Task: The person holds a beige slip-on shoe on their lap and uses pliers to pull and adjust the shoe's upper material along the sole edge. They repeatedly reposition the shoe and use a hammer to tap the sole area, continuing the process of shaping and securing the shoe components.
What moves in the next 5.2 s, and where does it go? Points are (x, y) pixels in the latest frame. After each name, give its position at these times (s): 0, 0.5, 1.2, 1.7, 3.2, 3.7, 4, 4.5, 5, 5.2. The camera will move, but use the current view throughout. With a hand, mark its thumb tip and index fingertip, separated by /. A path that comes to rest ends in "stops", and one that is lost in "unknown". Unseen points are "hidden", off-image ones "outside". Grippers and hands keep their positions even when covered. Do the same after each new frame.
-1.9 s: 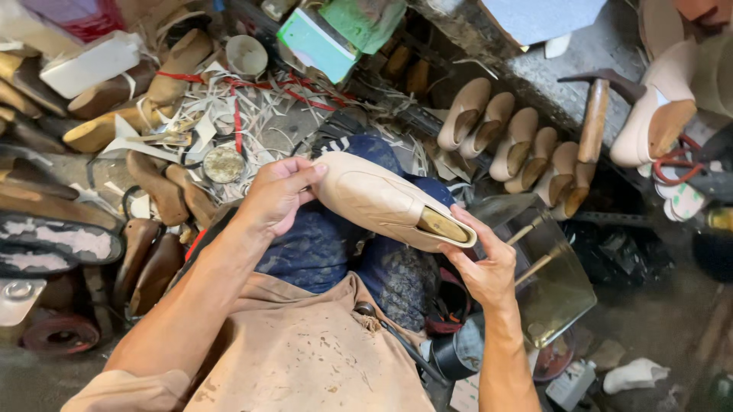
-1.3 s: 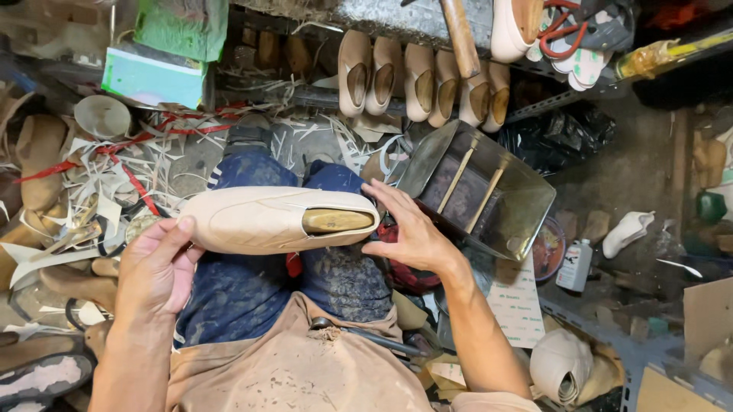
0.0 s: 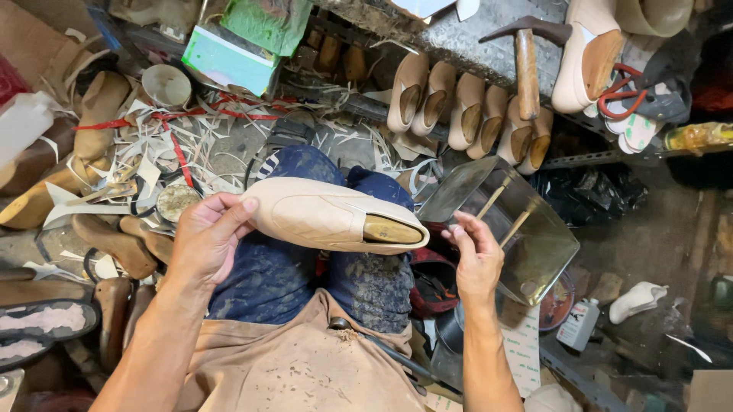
beige slip-on shoe on a last: (332, 216) (337, 216) (345, 216) (398, 237) (273, 276) (272, 291) (264, 289) (292, 215) (310, 261) (321, 275)
dark metal pliers: (378, 347) (378, 347) (378, 347) (378, 347) (378, 347) (378, 347) (378, 347) (418, 329) (434, 329) (411, 367)
left hand: (254, 202)/(252, 203) (258, 201)/(258, 203) (269, 206)/(263, 208) (340, 248)/(341, 233) (157, 270)/(197, 194) (126, 299)/(162, 239) (135, 309)/(171, 239) (311, 235)/(315, 190) (335, 289)/(351, 254) (350, 318)/(366, 279)
right hand: (457, 227)/(457, 214) (397, 249)/(409, 218) (389, 260)/(428, 206) (327, 253)/(338, 228) (383, 388)/(389, 248) (355, 372)/(367, 265) (388, 407)/(400, 253) (439, 317)/(401, 306) (417, 347)/(408, 325) (406, 391)/(388, 372)

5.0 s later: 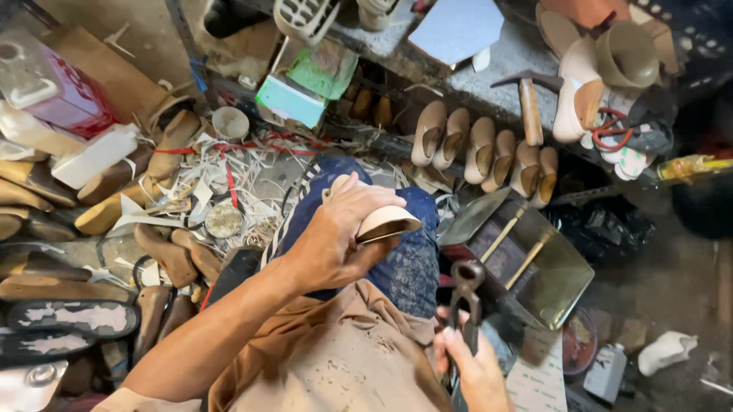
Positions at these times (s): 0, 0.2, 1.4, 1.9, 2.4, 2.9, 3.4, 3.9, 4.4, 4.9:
beige slip-on shoe on a last: (372, 214) (379, 228) (374, 230) (382, 201) (375, 198) (371, 159) (379, 206) (383, 169) (377, 168) (362, 186)
dark metal pliers: (464, 311) (449, 323) (457, 331) (422, 269) (419, 263) (401, 209) (418, 278) (417, 232) (402, 226) (395, 251)
left hand: (390, 239)/(404, 207) (401, 265)/(415, 230) (396, 282)/(426, 242) (392, 226)/(408, 188) (385, 223)/(397, 182) (381, 181)/(391, 133) (382, 232)/(400, 193) (395, 195)/(400, 151) (386, 188)/(389, 146) (377, 198)/(383, 166)
right hand: (448, 330)/(438, 314) (445, 345)/(426, 336) (455, 358)/(450, 371) (421, 297)/(414, 309) (421, 293)/(407, 283) (398, 237)/(400, 228) (414, 285)/(406, 278) (414, 268)/(422, 243) (398, 254)/(400, 235) (395, 270)/(401, 282)

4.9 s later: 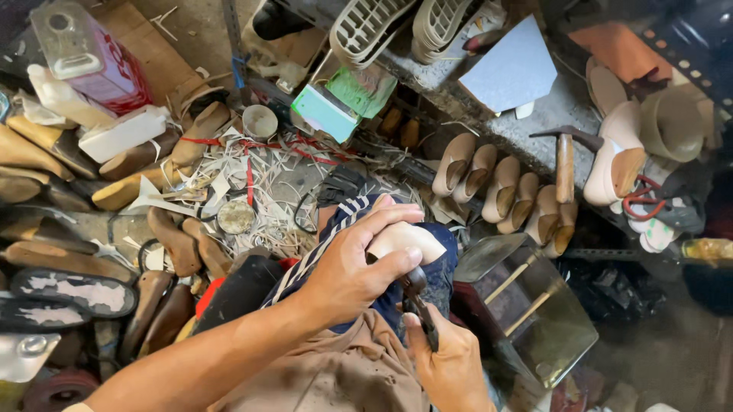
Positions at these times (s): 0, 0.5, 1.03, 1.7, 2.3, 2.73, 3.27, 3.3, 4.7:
beige slip-on shoe on a last: (399, 238) (405, 254) (399, 293) (394, 276) (399, 282) (399, 280) (397, 277) (397, 276) (395, 283)
dark metal pliers: (418, 307) (425, 347) (426, 351) stops
wooden-handled hammer: (565, 160) (565, 160) (568, 161) (534, 262) (465, 288) (436, 322) (433, 331) (433, 331) (417, 335)
left hand: (412, 254)/(422, 220) (424, 276)/(432, 239) (400, 360)/(412, 328) (423, 241)/(417, 224) (420, 240)/(426, 221) (413, 240)/(424, 222) (420, 240)/(428, 216) (420, 240)/(428, 216) (409, 241)/(424, 221)
right hand: (411, 320)/(414, 332) (432, 371)/(430, 356) (570, 174)/(585, 171) (523, 255)/(502, 270) (443, 292)/(447, 291) (440, 329)/(449, 345) (426, 245)/(426, 241) (427, 244)/(426, 241) (421, 363)/(433, 352)

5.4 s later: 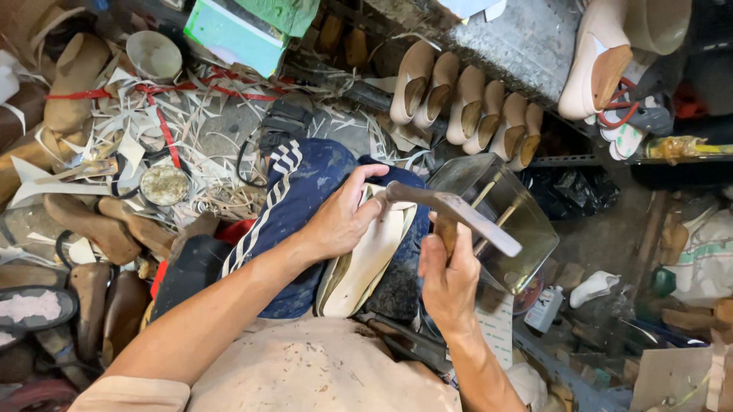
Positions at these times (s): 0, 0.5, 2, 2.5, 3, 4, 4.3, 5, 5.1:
beige slip-on shoe on a last: (364, 252) (365, 254) (364, 248) (368, 255) (355, 207) (403, 236) (397, 278) (405, 225) (408, 215)
dark metal pliers: (407, 340) (407, 340) (407, 340) (407, 340) (407, 340) (432, 331) (444, 384) (432, 308) (427, 298)
wooden-handled hammer: (447, 227) (479, 214) (468, 236) (531, 167) (531, 85) stops
left hand: (380, 205)/(388, 170) (378, 204)/(400, 189) (374, 202)/(385, 166) (387, 234)/(395, 187) (295, 245)/(292, 210) (391, 278)/(425, 194) (389, 309)/(423, 245) (407, 265)/(425, 179) (410, 252)/(429, 172)
right hand: (432, 235)/(430, 218) (460, 224)/(450, 215) (450, 245)/(440, 231) (510, 166)/(523, 160) (502, 141)/(497, 139) (421, 339)/(399, 309) (438, 401)/(398, 379) (418, 313)/(401, 290) (414, 314)/(401, 279)

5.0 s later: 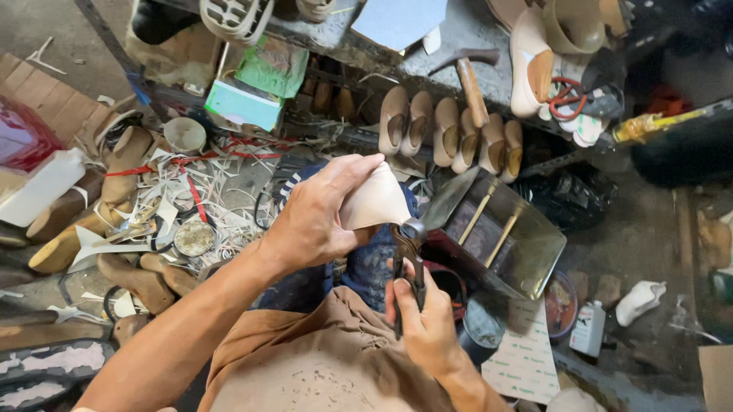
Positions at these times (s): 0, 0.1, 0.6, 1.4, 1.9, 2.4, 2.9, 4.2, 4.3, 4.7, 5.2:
beige slip-on shoe on a last: (371, 199) (373, 192) (352, 212) (357, 243) (348, 229) (346, 219) (355, 236) (351, 225) (356, 232) (353, 227) (351, 201)
dark metal pliers: (408, 269) (405, 264) (395, 305) (389, 320) (400, 305) (377, 299) (385, 315) (373, 299) (375, 309) (379, 292) (366, 243)
left hand: (381, 235)/(378, 159) (382, 224)/(383, 155) (386, 242)/(386, 189) (320, 279)/(339, 260) (333, 276)/(326, 236) (333, 246)/(330, 232) (343, 284)/(340, 261) (332, 262)/(332, 237) (335, 274)/(337, 248) (331, 266)/(334, 240) (327, 221)/(324, 199)
right hand: (401, 280)/(387, 268) (399, 285)/(387, 261) (383, 327)/(377, 313) (393, 332)/(390, 332) (398, 311)/(390, 305) (380, 309)/(370, 308) (389, 327)/(393, 338) (378, 318)/(372, 296) (383, 326)/(374, 313) (384, 316)/(381, 294) (369, 253)/(369, 248)

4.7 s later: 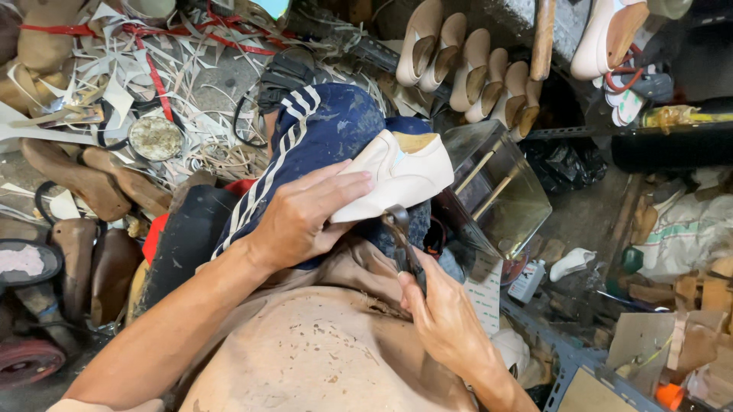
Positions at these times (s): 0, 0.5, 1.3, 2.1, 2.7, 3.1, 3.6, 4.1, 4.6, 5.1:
beige slip-on shoe on a last: (392, 174) (394, 141) (397, 134) (401, 141) (356, 128) (382, 151) (379, 185) (385, 154) (394, 144) (378, 178)
dark metal pliers: (407, 252) (397, 195) (385, 201) (395, 184) (427, 228) (432, 223) (432, 240) (443, 206) (426, 248) (452, 231)
left hand: (356, 214)/(368, 187) (359, 160)/(361, 132) (350, 184)/(368, 131) (366, 157)/(380, 121) (456, 129)/(481, 112) (392, 174)/(400, 139) (415, 180)/(430, 160) (405, 179)/(415, 142) (416, 171)/(423, 137) (406, 185)/(426, 163)
right hand: (406, 276)/(400, 249) (397, 204)/(394, 197) (384, 213)/(383, 206) (398, 201)/(408, 164) (411, 247)/(410, 220) (428, 244)/(422, 228) (430, 258)/(428, 235) (445, 222)/(445, 207) (421, 253)/(409, 262) (452, 249)/(449, 226)

